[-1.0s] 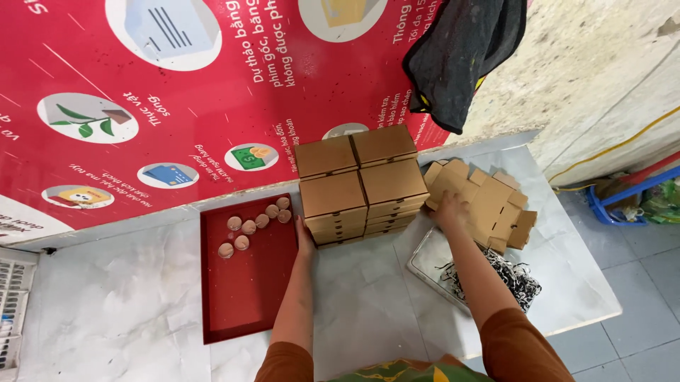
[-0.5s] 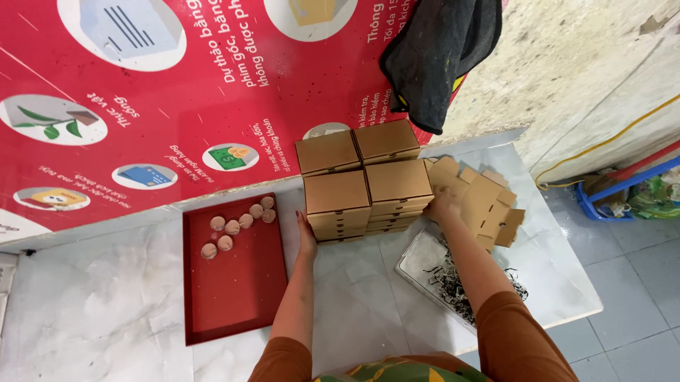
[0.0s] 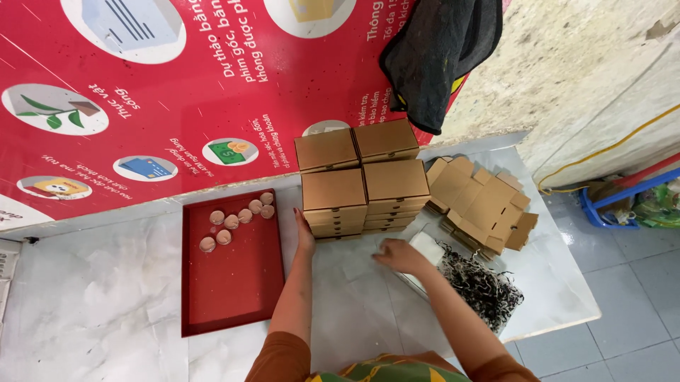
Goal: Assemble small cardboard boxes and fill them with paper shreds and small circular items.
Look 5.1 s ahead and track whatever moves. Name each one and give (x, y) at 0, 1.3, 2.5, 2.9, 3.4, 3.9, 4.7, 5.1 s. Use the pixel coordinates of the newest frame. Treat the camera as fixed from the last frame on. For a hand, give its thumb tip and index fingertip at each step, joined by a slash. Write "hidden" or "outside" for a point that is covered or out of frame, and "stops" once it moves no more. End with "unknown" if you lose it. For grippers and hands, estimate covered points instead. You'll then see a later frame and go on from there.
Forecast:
stack of closed cardboard boxes: (361, 185) (360, 177) (383, 180) stops
metal tray of black paper shreds: (462, 280) (453, 276) (453, 276) (453, 276) (463, 288) (488, 325) (447, 292) (446, 293)
die-cut cardboard box blank: (480, 202) (480, 202) (480, 196) (491, 196) (495, 205) (527, 232) (347, 312) (352, 319)
left hand: (295, 209)/(314, 202) (302, 201)/(313, 194) (311, 216)/(310, 207) (371, 248)/(369, 243) (415, 275)/(414, 265) (457, 298)/(445, 254) (323, 305)/(321, 299) (321, 305)/(298, 285)
right hand: (373, 258)/(383, 251) (413, 212)/(404, 211) (444, 208)/(454, 195) (460, 215)/(464, 210) (472, 217)/(481, 221) (483, 274)/(484, 268) (408, 294)/(410, 284) (380, 318)/(387, 286)

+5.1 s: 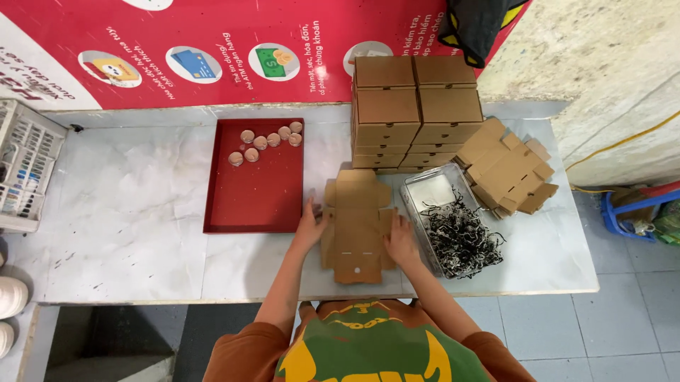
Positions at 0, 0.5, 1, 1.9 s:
die-cut cardboard box blank: (357, 225) (355, 229) (352, 227) (346, 211)
left hand: (329, 215)/(312, 194) (339, 276)/(336, 217) (337, 268)/(335, 215) (335, 253)/(334, 222)
right hand: (382, 237)/(394, 210) (383, 230)/(381, 215) (373, 260)/(371, 220) (373, 241)/(373, 221)

